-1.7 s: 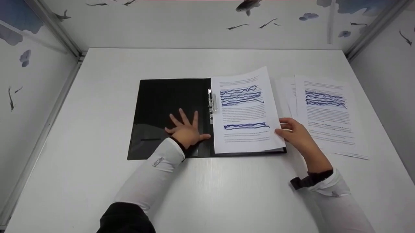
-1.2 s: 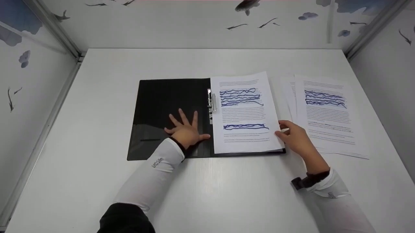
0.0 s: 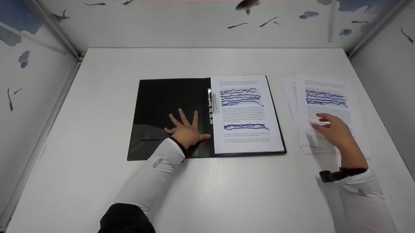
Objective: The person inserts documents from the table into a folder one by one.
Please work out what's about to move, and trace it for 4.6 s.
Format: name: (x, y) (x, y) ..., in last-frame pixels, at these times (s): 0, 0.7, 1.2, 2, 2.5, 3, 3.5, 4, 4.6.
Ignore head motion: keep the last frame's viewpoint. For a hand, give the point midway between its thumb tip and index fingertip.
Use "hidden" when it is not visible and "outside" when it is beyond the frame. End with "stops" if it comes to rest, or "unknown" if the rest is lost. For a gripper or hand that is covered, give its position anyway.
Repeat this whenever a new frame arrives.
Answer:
printed sheet with one blue scribbled block: (329, 113) (329, 113) (330, 113) (321, 113) (317, 110) (318, 100) (325, 86) (301, 84) (264, 102)
right hand: (315, 120) (358, 143) (360, 145) (357, 145) (355, 140) (355, 130) (357, 122) (336, 119) (301, 125)

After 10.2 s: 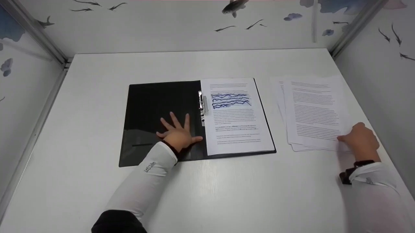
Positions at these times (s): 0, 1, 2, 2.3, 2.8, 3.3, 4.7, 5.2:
plain printed sheet: (316, 113) (315, 96) (259, 95) (247, 104) (237, 109) (236, 111) (235, 115) (235, 115)
right hand: (350, 137) (353, 123) (294, 120) (281, 125) (271, 127) (269, 129) (273, 128) (296, 121)

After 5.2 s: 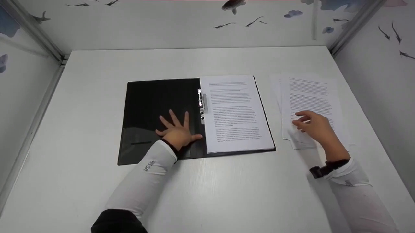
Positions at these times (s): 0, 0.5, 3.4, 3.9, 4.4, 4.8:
plain printed sheet: (312, 108) (312, 108) (311, 108) (310, 91) (285, 88) (255, 96)
right hand: (296, 119) (328, 122) (345, 131) (342, 118) (315, 117) (292, 119)

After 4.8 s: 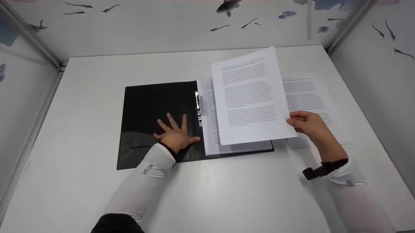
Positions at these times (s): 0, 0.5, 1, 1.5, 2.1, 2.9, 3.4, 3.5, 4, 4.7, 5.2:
plain printed sheet: (251, 98) (240, 106) (236, 110) (233, 112) (232, 114) stops
right hand: (289, 119) (278, 122) (271, 122) (269, 124) (268, 126) (271, 127) (297, 116) (305, 115) (334, 121) (342, 129) (340, 129)

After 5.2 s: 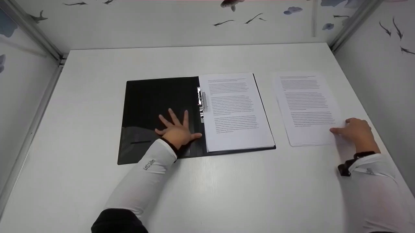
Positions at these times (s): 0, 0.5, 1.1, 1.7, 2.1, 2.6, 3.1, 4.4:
plain printed sheet: (309, 107) (308, 107) (307, 106) (309, 100) (307, 92) (304, 85) (276, 87) (235, 106)
right hand: (343, 128) (342, 128) (348, 125) (351, 122) (349, 118) (340, 113) (313, 111) (272, 122)

